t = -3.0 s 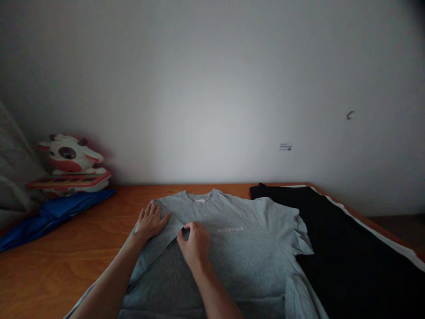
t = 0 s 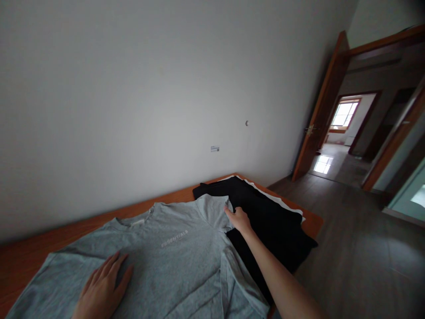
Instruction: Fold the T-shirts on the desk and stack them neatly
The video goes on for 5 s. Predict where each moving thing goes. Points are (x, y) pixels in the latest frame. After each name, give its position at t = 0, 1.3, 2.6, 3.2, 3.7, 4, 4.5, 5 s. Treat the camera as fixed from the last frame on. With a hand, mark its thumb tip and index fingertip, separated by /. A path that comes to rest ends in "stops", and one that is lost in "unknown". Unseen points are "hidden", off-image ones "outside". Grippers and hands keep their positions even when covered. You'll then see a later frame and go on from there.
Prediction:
gray T-shirt: (156, 270) (146, 293) (148, 294) (141, 278) (143, 273) (141, 276) stops
left hand: (128, 270)/(125, 257) (165, 237)/(162, 240) (157, 241)/(155, 239) (190, 206)/(183, 208) (185, 202)/(183, 202) (194, 215)/(193, 209) (187, 215)/(180, 207) (187, 215)/(188, 210)
right hand: (227, 210)/(233, 211) (212, 270)/(192, 257) (209, 264)/(207, 263) (209, 259)/(203, 255) stops

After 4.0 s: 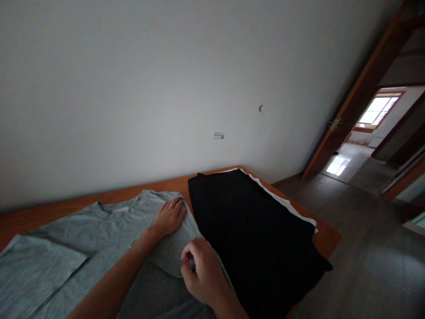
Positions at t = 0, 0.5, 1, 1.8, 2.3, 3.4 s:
gray T-shirt: (110, 276) (109, 278) (110, 277) (116, 278) (113, 297) (115, 295)
left hand: (184, 209)/(184, 202) (176, 208)/(171, 197) (176, 208)/(179, 202) (182, 215)/(180, 205) (138, 261)/(146, 241) (80, 278)/(82, 252)
right hand: (188, 264)/(183, 262) (188, 265)/(184, 263) (188, 266)/(182, 264) (188, 264)/(183, 262) (189, 261)/(184, 263) (153, 241)/(162, 221)

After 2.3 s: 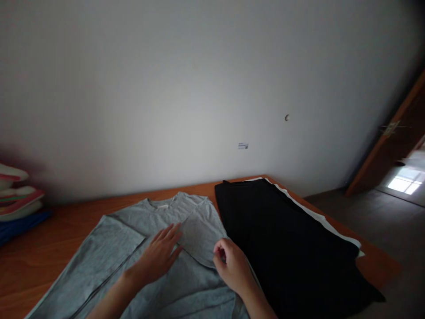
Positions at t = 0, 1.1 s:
left hand: (179, 247)/(184, 232) (141, 251)/(141, 233)
right hand: (219, 255)/(216, 255) (189, 234)/(195, 219)

